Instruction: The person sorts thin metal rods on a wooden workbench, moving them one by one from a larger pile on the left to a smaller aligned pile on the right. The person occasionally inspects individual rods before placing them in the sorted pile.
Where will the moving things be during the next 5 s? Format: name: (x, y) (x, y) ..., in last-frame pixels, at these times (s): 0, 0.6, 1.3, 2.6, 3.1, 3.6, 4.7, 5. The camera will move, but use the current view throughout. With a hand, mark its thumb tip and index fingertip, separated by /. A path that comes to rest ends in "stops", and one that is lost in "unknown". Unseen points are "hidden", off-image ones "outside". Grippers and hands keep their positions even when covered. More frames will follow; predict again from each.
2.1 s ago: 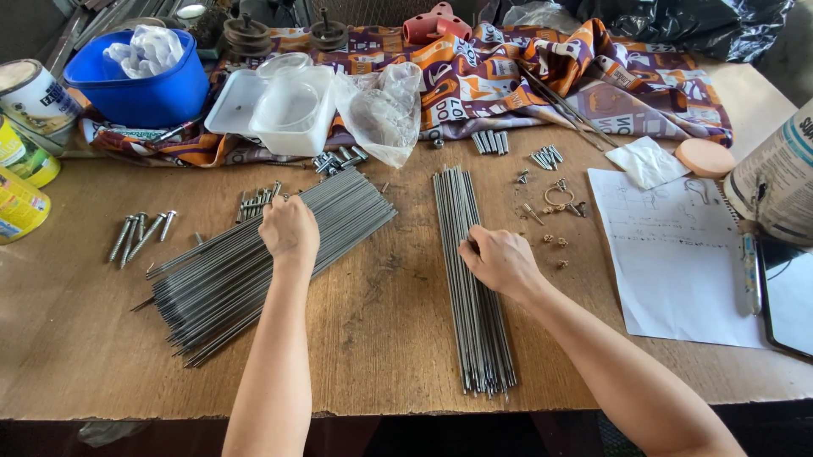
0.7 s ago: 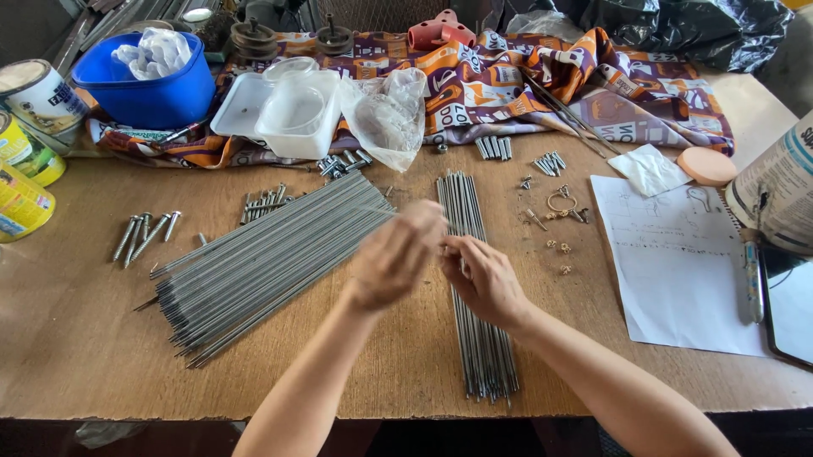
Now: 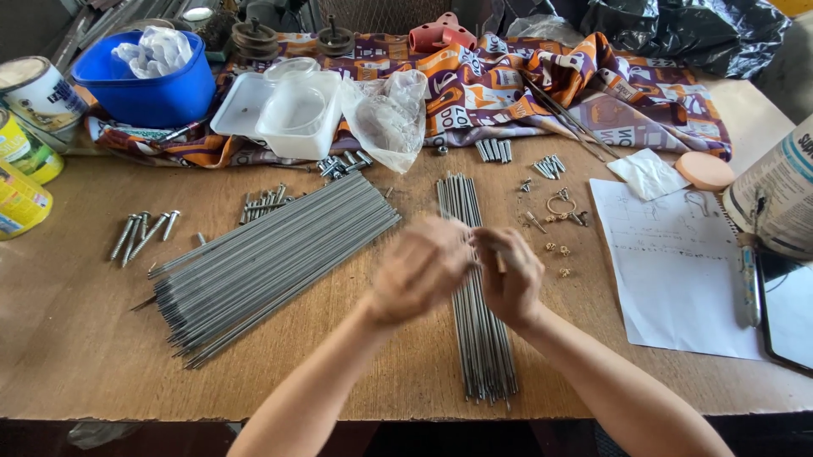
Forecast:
thin gray metal rod: (467, 244) (487, 263) hidden hidden hidden hidden hidden hidden
thin gray metal rod: hidden hidden hidden (437, 255) (499, 277) (487, 273) hidden hidden
left hand: (459, 247)/(470, 242) (305, 209)/(294, 207) (305, 214)/(297, 217) (433, 259)/(456, 248) (354, 204)/(351, 198) (316, 213)/(311, 209) (313, 224)/(318, 210) (366, 205)/(382, 198)
right hand: (486, 243)/(473, 234) (464, 244)/(486, 265) (465, 245)/(486, 273) (446, 263)/(430, 273) (498, 214)/(489, 235) (471, 229)/(479, 244) (465, 237)/(475, 240) (462, 239)/(465, 237)

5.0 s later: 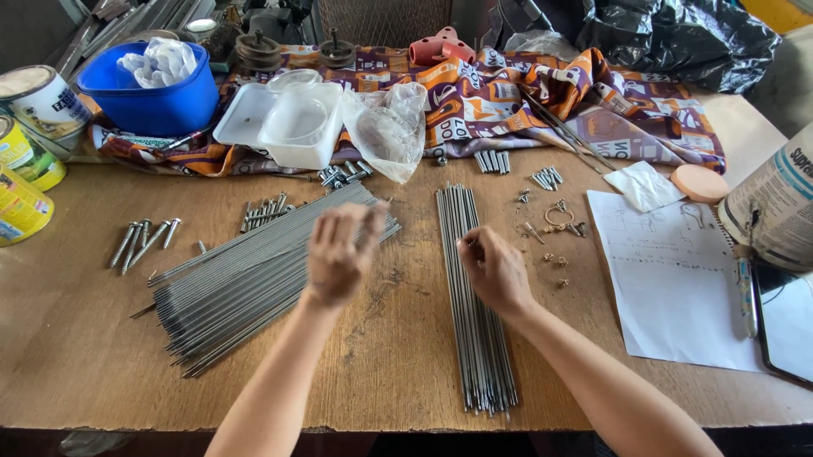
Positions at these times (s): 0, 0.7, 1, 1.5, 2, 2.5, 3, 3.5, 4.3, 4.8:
thin gray metal rod: (340, 228) (451, 265) (507, 251) (483, 277) hidden hidden hidden hidden hidden hidden
thin gray metal rod: hidden hidden hidden hidden hidden (309, 224) (444, 271) (493, 260) (477, 277) (477, 269)
left hand: (368, 214)/(384, 207) (462, 290)/(469, 270) (332, 205)/(330, 197) (313, 224)/(304, 216) (319, 248)/(317, 247) (329, 221)/(333, 201) (459, 281)/(470, 274) (341, 205)/(337, 199) (335, 235)/(331, 229) (314, 232)/(310, 231)
right hand: (462, 248)/(465, 246) (454, 272)/(443, 258) (536, 216)/(518, 230) (469, 244)/(482, 262) (467, 250)/(478, 262) (464, 252)/(472, 261) (445, 275)/(437, 283) (513, 224)/(500, 238) (461, 251)/(476, 264) (465, 249)/(476, 257)

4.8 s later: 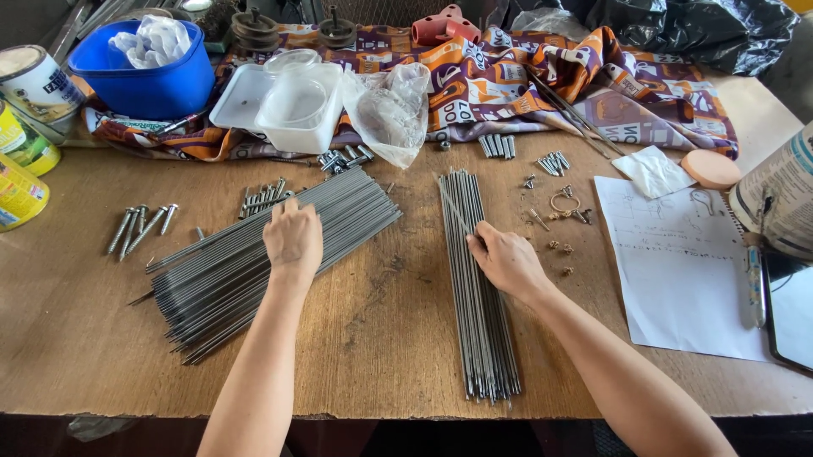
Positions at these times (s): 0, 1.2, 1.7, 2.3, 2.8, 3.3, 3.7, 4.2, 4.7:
thin gray metal rod: hidden (382, 229) (454, 262) (495, 265) hidden hidden hidden hidden hidden
left hand: (314, 222)/(310, 221) (410, 231)/(421, 218) (455, 278)/(458, 256) (297, 206)/(289, 200) (299, 207)/(291, 203) (296, 207)/(287, 209) (297, 211)/(292, 217) (292, 223)/(293, 223) (289, 223)/(292, 222)
right hand: (468, 240)/(479, 248) (469, 241)/(480, 248) (447, 269)/(437, 273) (479, 241)/(490, 250) (476, 243)/(487, 255) (474, 236)/(485, 248) stops

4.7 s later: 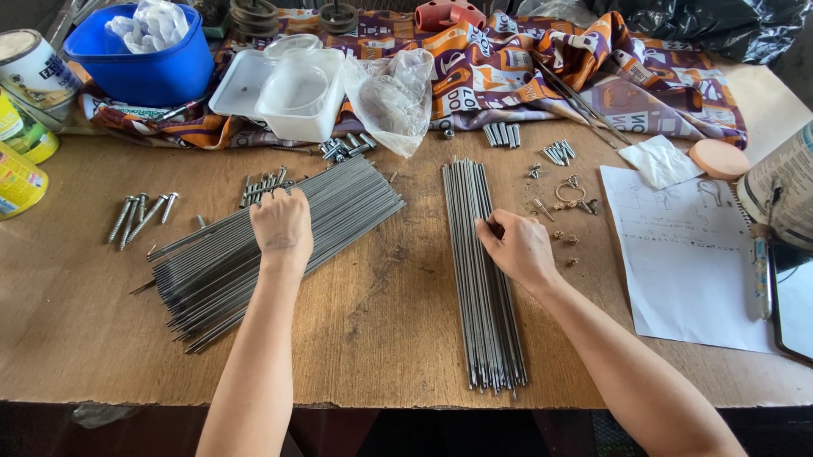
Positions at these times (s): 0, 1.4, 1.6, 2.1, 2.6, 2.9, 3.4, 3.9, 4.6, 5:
thin gray metal rod: hidden (519, 261) (501, 256) hidden hidden hidden hidden hidden hidden hidden
thin gray metal rod: hidden (389, 200) (373, 195) (403, 235) (437, 273) (456, 258) hidden hidden hidden hidden
thin gray metal rod: hidden hidden hidden hidden hidden hidden hidden hidden (352, 211) (460, 265)
left hand: (290, 213)/(294, 212) (384, 206)/(387, 198) (374, 199)/(377, 193) (408, 222)/(408, 220) (447, 279)/(439, 265) (437, 257)/(439, 244) (340, 213)/(333, 198) (336, 215)/(333, 203) (369, 207)/(367, 203) (473, 276)/(473, 268)
right hand: (479, 225)/(487, 237) (502, 215)/(504, 226) (489, 227)/(495, 234) (483, 224)/(493, 232) (445, 252)/(447, 272) (455, 250)/(455, 267) (477, 245)/(492, 262) (473, 243)/(488, 259) (460, 250)/(467, 256) (453, 265)/(437, 258)

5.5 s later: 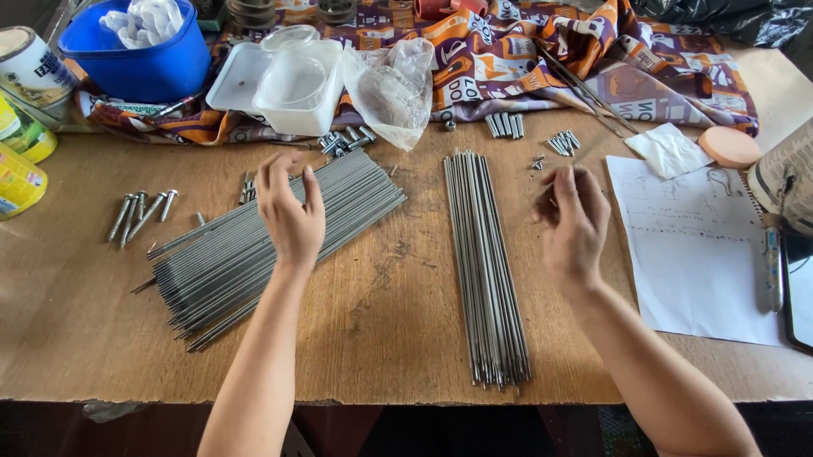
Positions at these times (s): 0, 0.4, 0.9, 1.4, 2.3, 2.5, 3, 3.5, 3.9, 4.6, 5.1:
thin gray metal rod: (549, 188) (497, 250) hidden hidden hidden hidden hidden hidden hidden hidden hidden
thin gray metal rod: hidden hidden hidden hidden (457, 231) (504, 228) (490, 255) hidden hidden hidden hidden
thin gray metal rod: hidden hidden hidden hidden hidden hidden hidden hidden hidden (444, 253) (508, 196)
left hand: (304, 167)/(301, 155) (332, 200)/(325, 190) (319, 209)/(324, 198) (317, 208)/(322, 200) (412, 215)/(414, 198) (334, 184)/(322, 170) (328, 200)/(324, 189) (327, 204)/(326, 200) (324, 191)/(323, 190) (459, 265)/(468, 257) (371, 189)/(368, 175)
right hand: (566, 173)/(542, 185) (486, 226)/(491, 240) (479, 222)/(491, 232) (483, 216)/(490, 227) (482, 232)/(466, 232) (528, 194)/(508, 219) (482, 215)/(497, 239) (475, 217)/(489, 234) (474, 219)/(488, 232) (450, 256)/(438, 253) (524, 187)/(508, 198)

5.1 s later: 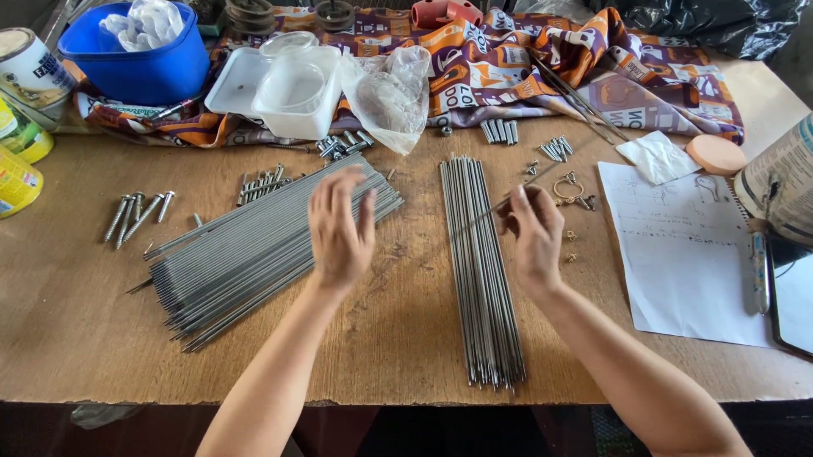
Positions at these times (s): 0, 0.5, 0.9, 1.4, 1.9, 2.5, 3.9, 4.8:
thin gray metal rod: (506, 201) (481, 255) hidden hidden hidden hidden hidden hidden
thin gray metal rod: hidden hidden hidden hidden (305, 220) (418, 246) (486, 256) hidden
left hand: (371, 192)/(368, 178) (336, 222)/(344, 210) (331, 228)/(337, 217) (323, 214)/(329, 199) (352, 197)/(362, 180) (444, 253)/(464, 247) (333, 215)/(333, 209) (341, 192)/(347, 176)
right hand: (521, 192)/(505, 202) (475, 222)/(480, 226) (475, 223)/(482, 233) (467, 222)/(481, 229) (470, 222)/(484, 227) (436, 256)/(425, 243) (478, 211)/(483, 211) (475, 213)/(478, 209)

